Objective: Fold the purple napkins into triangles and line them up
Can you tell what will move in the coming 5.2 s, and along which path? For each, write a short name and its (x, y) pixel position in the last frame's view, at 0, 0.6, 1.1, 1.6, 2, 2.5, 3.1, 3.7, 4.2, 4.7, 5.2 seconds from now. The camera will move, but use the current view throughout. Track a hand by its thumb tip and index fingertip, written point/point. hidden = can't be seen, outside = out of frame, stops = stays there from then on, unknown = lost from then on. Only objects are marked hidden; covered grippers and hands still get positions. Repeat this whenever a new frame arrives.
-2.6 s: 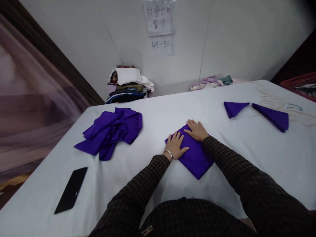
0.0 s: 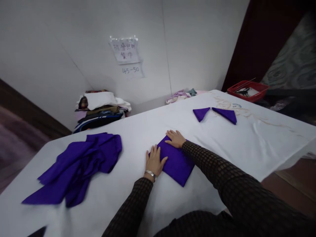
left hand: (164, 156)/(159, 148) (167, 158)/(161, 149) (167, 157)/(161, 148) (178, 167)/(171, 153) (193, 188)/(186, 168) (169, 163)/(166, 153) (167, 160)/(161, 150) (166, 160)/(160, 150) unknown
right hand: (165, 141)/(165, 133) (163, 147)/(163, 138) (184, 158)/(182, 146) unknown

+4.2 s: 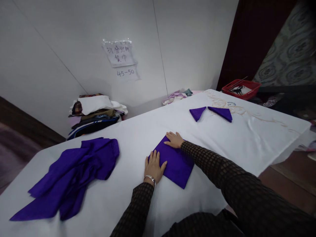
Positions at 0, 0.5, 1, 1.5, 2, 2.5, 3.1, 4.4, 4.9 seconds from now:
right hand: (164, 141)/(164, 135) (154, 154)/(153, 146) (159, 148)/(158, 139) (165, 149)/(164, 140) (180, 148)/(180, 139) (194, 145)/(192, 140) (194, 148)/(195, 147) (196, 160)/(199, 158) (196, 175)/(197, 174)

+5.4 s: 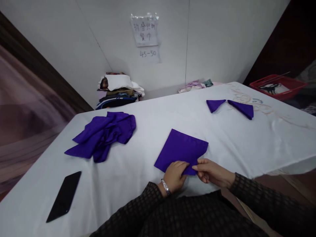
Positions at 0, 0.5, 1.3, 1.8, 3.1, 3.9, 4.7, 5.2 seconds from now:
purple cloth napkin: (181, 151) (178, 150) (176, 146) stops
left hand: (187, 174)/(190, 165) (182, 156)/(183, 156) (163, 153)/(161, 146) (159, 159)/(156, 151) (171, 137)/(171, 134) (172, 136)/(170, 134) (170, 132)/(172, 135) (174, 132)/(173, 135)
right hand: (192, 166)/(197, 169) (188, 154)/(184, 142) (181, 139)/(180, 137) (180, 137)/(179, 134) (177, 135)/(176, 132) (175, 133)/(173, 131) stops

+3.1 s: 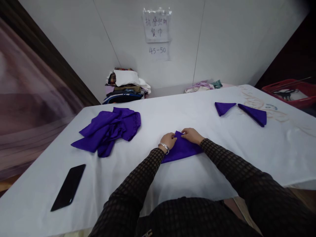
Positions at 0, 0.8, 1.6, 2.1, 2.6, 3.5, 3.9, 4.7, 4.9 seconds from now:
left hand: (176, 138)/(176, 135) (177, 137)/(175, 135) (175, 133)/(176, 135) (179, 133)/(178, 135) (180, 133)/(179, 136) (177, 137)/(176, 136) (165, 156)/(165, 148) (158, 163)/(159, 154) (158, 163)/(159, 155)

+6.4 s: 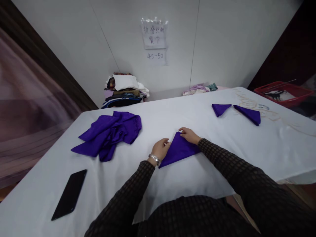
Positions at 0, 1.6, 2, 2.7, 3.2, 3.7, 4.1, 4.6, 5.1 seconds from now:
left hand: (170, 143)/(170, 140) (176, 134)/(177, 137) (177, 135)/(177, 137) (177, 133)/(177, 137) (180, 135)/(178, 137) (179, 135)/(178, 136) (174, 146)/(172, 140) (162, 164)/(159, 154) (161, 165)/(161, 157)
right hand: (181, 135)/(178, 131) (180, 134)/(179, 134) (180, 134)/(180, 134) (180, 134)/(180, 135) (181, 133)/(179, 130) (182, 136)/(181, 137) (181, 135)/(180, 136) (181, 136)/(181, 134) (181, 136)/(180, 133)

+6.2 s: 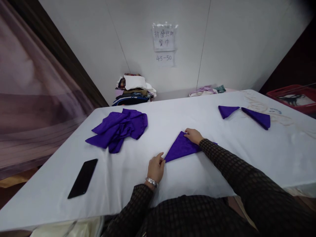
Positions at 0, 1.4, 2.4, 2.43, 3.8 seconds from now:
purple cloth napkin: (184, 146) (184, 147) (198, 141) (199, 141) (193, 143)
left hand: (163, 161)/(164, 154) (161, 164)/(166, 163) (185, 146)/(185, 137) (185, 146)/(185, 137) (186, 144)/(183, 136)
right hand: (185, 135)/(185, 133) (185, 135)/(187, 131) (178, 148)/(177, 135) (178, 150)/(177, 136) (215, 141)/(211, 139)

